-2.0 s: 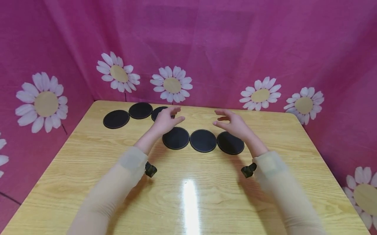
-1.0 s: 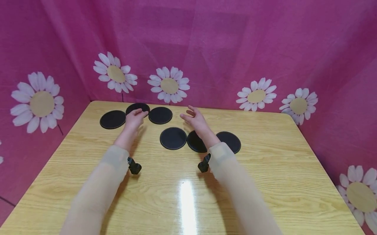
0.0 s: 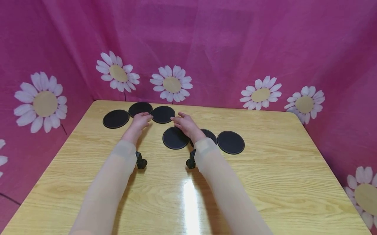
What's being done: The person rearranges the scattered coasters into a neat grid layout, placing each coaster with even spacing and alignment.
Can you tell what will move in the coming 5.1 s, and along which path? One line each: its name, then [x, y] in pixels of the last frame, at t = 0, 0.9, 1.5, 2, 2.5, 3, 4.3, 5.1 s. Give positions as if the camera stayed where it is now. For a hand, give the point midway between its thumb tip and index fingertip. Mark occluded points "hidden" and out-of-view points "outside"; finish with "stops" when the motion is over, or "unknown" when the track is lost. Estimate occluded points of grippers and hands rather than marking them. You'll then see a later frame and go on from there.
round black coaster: [163, 115] [164, 116] [166, 118] [167, 116] [166, 115] [168, 110] [176, 130] [173, 156]
left hand: [156, 114] [158, 116] [160, 119] [161, 119] [160, 115] [161, 110] [166, 127] [165, 150]
right hand: [178, 115] [180, 116] [179, 119] [179, 118] [180, 116] [183, 112] [191, 129] [188, 155]

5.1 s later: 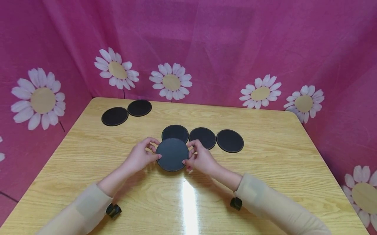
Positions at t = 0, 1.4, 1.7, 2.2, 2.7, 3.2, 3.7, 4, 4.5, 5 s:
round black coaster: [172, 155] [172, 163] stops
left hand: [164, 149] [164, 157] [164, 157] [164, 156] [164, 152] [159, 138] [146, 121] [132, 113] [118, 108] [112, 112]
right hand: [188, 153] [186, 159] [185, 159] [186, 158] [187, 155] [183, 145] [172, 131] [165, 124] [156, 120] [151, 122]

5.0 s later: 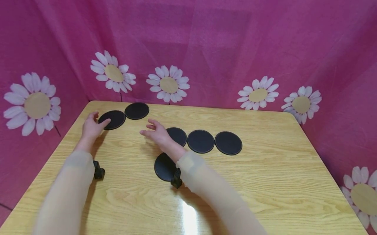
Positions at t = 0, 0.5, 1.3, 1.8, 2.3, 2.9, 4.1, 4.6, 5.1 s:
round black coaster: [112, 120] [112, 120] [114, 125] [120, 129] [128, 134] [132, 135] [142, 128] [150, 126] [160, 124]
left hand: [109, 115] [111, 118] [113, 122] [120, 127] [127, 130] [128, 135] [138, 127] [145, 124] [152, 122]
right hand: [148, 125] [147, 130] [147, 133] [147, 133] [148, 132] [148, 134] [157, 126] [165, 124] [176, 122]

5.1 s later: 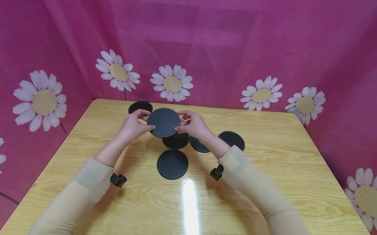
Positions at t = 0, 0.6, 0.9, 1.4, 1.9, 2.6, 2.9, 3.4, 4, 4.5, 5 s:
round black coaster: [164, 123] [179, 126] [187, 130] [196, 145] [199, 156] [204, 164] [204, 164] [205, 166] stops
left hand: [156, 120] [171, 121] [179, 126] [187, 139] [190, 151] [195, 158] [196, 158] [195, 160] stops
right hand: [179, 121] [194, 125] [203, 130] [211, 144] [214, 154] [217, 161] stops

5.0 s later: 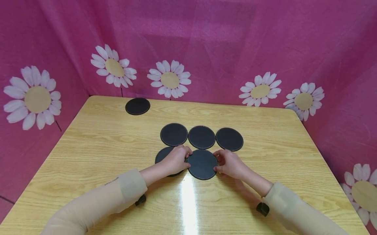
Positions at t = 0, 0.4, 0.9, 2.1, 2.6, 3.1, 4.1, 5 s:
round black coaster: [137, 106] [137, 106] [137, 106] [137, 106] [137, 106] [138, 106] [146, 109] [161, 114]
left hand: [194, 158] [194, 158] [186, 146] [145, 101] [136, 103] [136, 107] [144, 110] [157, 113]
right hand: [215, 160] [215, 160] [211, 150] [185, 114] [179, 112] [171, 114] [171, 116] [174, 117]

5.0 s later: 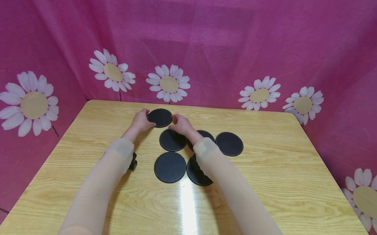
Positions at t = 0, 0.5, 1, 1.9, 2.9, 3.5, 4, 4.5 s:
round black coaster: [160, 118] [160, 118] [164, 118] [167, 114] [178, 111] [193, 115] [207, 127] [222, 147]
left hand: [156, 117] [156, 116] [158, 116] [160, 111] [171, 108] [183, 111] [197, 122] [211, 141]
right hand: [173, 121] [173, 120] [173, 120] [180, 113] [191, 108] [207, 113] [220, 125] [234, 143]

